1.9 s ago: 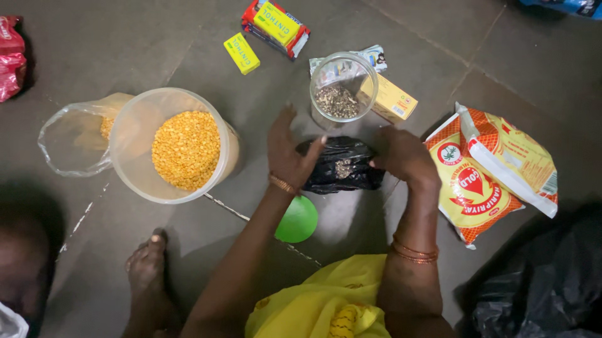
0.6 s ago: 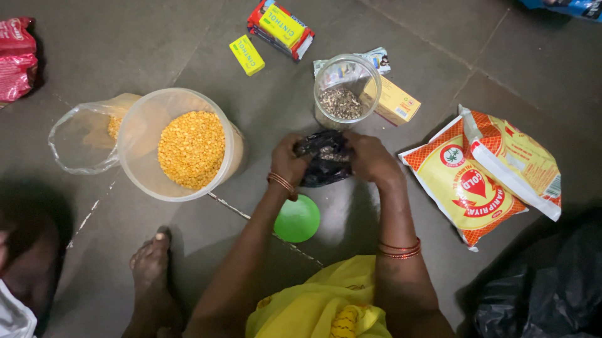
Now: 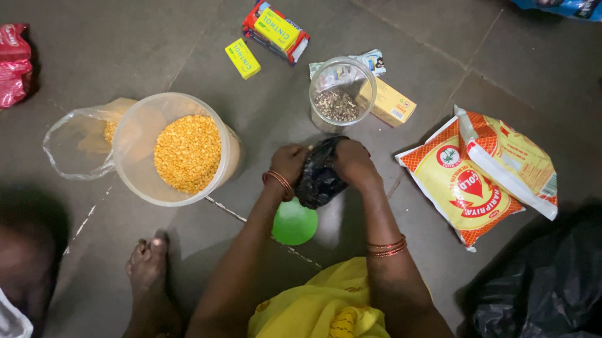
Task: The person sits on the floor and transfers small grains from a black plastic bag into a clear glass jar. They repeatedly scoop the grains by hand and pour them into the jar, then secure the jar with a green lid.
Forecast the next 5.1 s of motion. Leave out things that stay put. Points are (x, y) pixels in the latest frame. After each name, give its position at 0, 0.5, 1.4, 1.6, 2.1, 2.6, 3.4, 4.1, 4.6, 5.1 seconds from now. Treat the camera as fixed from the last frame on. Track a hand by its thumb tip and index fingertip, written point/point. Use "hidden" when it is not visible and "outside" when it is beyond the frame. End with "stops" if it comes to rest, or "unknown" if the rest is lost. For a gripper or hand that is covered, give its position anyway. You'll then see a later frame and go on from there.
small black plastic bag: (321, 173) (329, 175) (329, 170) (326, 165) (326, 168) (327, 168) (320, 162) (327, 163) (302, 160) (302, 160)
small clear jar: (341, 95) (341, 95) (341, 95) (341, 95) (341, 95) (341, 95) (341, 95) (341, 95) (362, 118) (369, 133)
left hand: (307, 149)/(305, 151) (322, 145)/(323, 148) (323, 170)/(312, 159) (313, 161)/(311, 154) (321, 171)/(309, 160) (320, 169)/(323, 151) (310, 156)/(299, 137) (312, 159)/(287, 133) (359, 159)/(343, 138) (367, 172)/(352, 152)
right hand: (339, 156)/(339, 153) (338, 152)/(340, 142) (336, 151)/(346, 140) (343, 146)/(348, 140) (343, 146)/(346, 143) (339, 145)/(343, 144) (332, 135)/(330, 142) (411, 108)/(408, 124) (463, 105)/(455, 107) (467, 107)/(438, 104)

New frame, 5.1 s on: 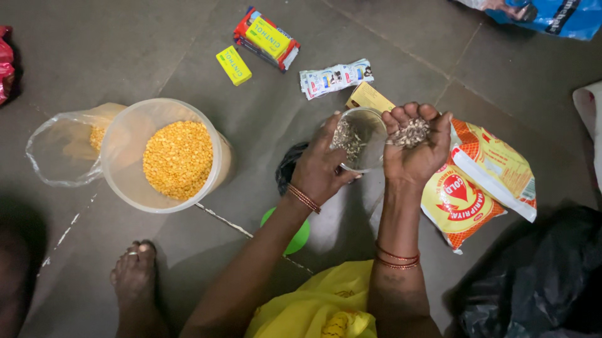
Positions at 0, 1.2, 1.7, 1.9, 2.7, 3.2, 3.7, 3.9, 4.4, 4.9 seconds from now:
small black plastic bag: (292, 166) (292, 166) (292, 166) (292, 166) (321, 182) (319, 179) (321, 179) (321, 175) (322, 169) (324, 174)
small clear jar: (358, 140) (355, 139) (347, 134) (357, 131) (357, 97) stops
left hand: (357, 178)/(342, 159) (359, 176)/(343, 159) (356, 167)/(349, 145) (358, 161)/(347, 146) (312, 184)/(293, 149) (302, 175)/(293, 160) (306, 168)/(298, 159) (304, 165)/(293, 159) (305, 169)/(289, 154) (305, 193)/(288, 187)
right hand: (453, 116)/(425, 113) (423, 121)/(391, 117) (346, 125)/(353, 100) (371, 117)/(380, 99) (354, 178)/(348, 160) (342, 155)/(343, 141) (332, 174)/(328, 167) (345, 162)/(340, 159) (344, 161)/(348, 147) (360, 158)/(370, 148)

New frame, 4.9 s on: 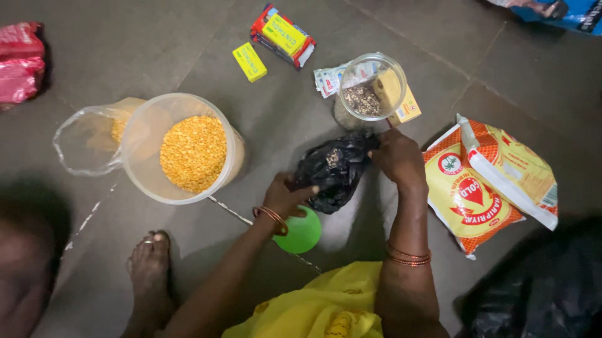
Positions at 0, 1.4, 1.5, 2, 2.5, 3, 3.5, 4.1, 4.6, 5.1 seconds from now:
small black plastic bag: (334, 169) (310, 141) (312, 141) (317, 146) (316, 147) (314, 153) (321, 156) (319, 154) (321, 156) (330, 159)
left hand: (315, 188)/(298, 182) (286, 157)/(289, 146) (283, 154)/(286, 143) (292, 153)/(295, 144) (295, 158)/(295, 146) (284, 146)/(289, 139) (312, 159)/(309, 147) (308, 151)/(302, 141) (307, 155)/(305, 148) (314, 166)/(303, 157)
right hand: (371, 154)/(381, 145) (317, 156)/(315, 149) (322, 151)/(322, 149) (329, 155)/(325, 149) (319, 163)/(317, 150) (321, 161)/(318, 145) (328, 161)/(322, 148) (326, 154)/(330, 150) (327, 156)/(324, 158) (359, 149)/(355, 140)

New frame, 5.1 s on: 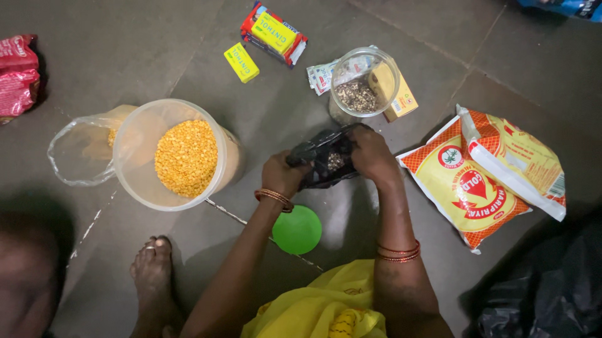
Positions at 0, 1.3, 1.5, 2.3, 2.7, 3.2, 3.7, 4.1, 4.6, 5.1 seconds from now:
small black plastic bag: (328, 158) (320, 154) (318, 152) (313, 159) (320, 160) (323, 160) (326, 166) (321, 159) (322, 161) (318, 163)
left hand: (313, 166)/(302, 157) (314, 157)/(292, 140) (306, 150)/(301, 141) (280, 141)/(285, 137) (307, 152)/(294, 153) (305, 153)/(296, 136) (316, 179)/(297, 157) (303, 157)/(294, 144) (311, 176)/(288, 148) (296, 168)/(288, 153)
right hand: (359, 146)/(354, 137) (337, 154)/(335, 134) (337, 157)/(333, 131) (335, 155)/(335, 141) (337, 153)/(336, 139) (351, 149)/(361, 141) (349, 155)/(357, 133) (348, 157)/(345, 144) (350, 158)/(353, 143) (344, 154)/(340, 143)

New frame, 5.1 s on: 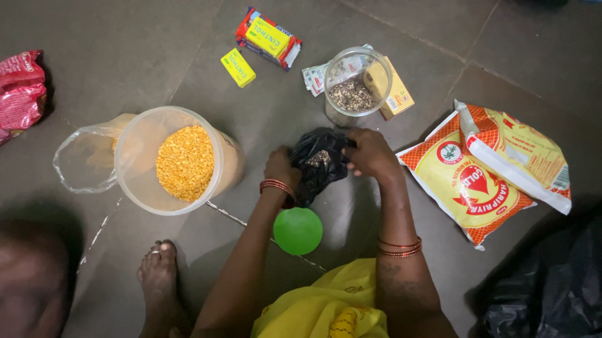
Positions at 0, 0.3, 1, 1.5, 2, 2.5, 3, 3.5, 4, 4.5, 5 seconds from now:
small black plastic bag: (319, 161) (319, 162) (319, 156) (316, 161) (358, 107) (379, 69) (363, 113) (353, 127) (345, 127) (343, 124) (347, 120)
small clear jar: (357, 86) (357, 86) (357, 86) (357, 86) (357, 86) (371, 106) (361, 153) stops
left hand: (298, 167)/(289, 153) (308, 170)/(293, 161) (318, 162)/(297, 150) (306, 172)/(300, 152) (337, 109)/(338, 85) (351, 58)/(354, 32) (335, 109)/(337, 103) (336, 121)/(332, 111) (328, 123)/(326, 114) (328, 124)/(334, 107) (339, 131)/(331, 109)
right hand: (344, 152)/(340, 141) (346, 155)/(343, 144) (343, 153)/(343, 146) (337, 150)/(337, 151) (404, 110)/(405, 105) (405, 90)/(404, 89) (396, 114)/(395, 112) (400, 123)/(403, 107) (368, 127)/(375, 111) (364, 130)/(370, 111) (366, 124)/(370, 111)

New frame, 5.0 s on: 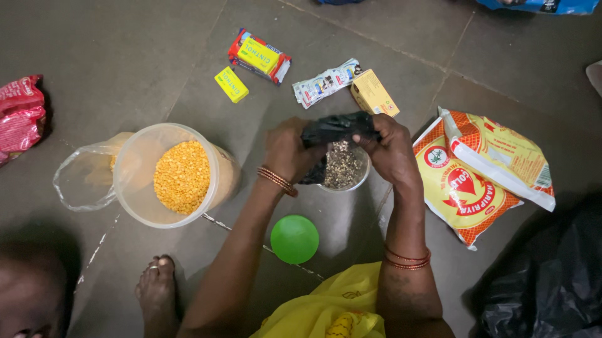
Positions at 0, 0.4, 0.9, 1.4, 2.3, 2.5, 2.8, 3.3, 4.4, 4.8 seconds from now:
small black plastic bag: (334, 135) (330, 141) (331, 157) (330, 151) (289, 165) (294, 168) (295, 166) (294, 160) (305, 249) (308, 174)
small clear jar: (343, 165) (343, 165) (343, 165) (343, 165) (349, 148) (347, 142) (355, 123) (354, 125) (339, 132) (346, 133)
round green lid: (294, 239) (294, 239) (294, 239) (294, 239) (294, 239) (294, 239) (294, 239) (294, 239) (306, 226) (307, 147)
left hand: (327, 146)/(318, 126) (319, 142)/(316, 132) (327, 163)/(323, 147) (319, 150)/(321, 134) (276, 174)/(265, 154) (280, 172)/(273, 152) (280, 173)/(272, 156) (288, 178)/(268, 146) (308, 262)/(306, 209) (319, 197)/(285, 131)
right hand: (353, 139)/(356, 125) (359, 142)/(360, 130) (356, 146)/(358, 135) (354, 152)/(356, 131) (374, 142)/(370, 124) (373, 137)/(367, 122) (372, 123)/(374, 117) (379, 127)/(376, 109) (370, 117)/(371, 110) (375, 121)/(376, 114)

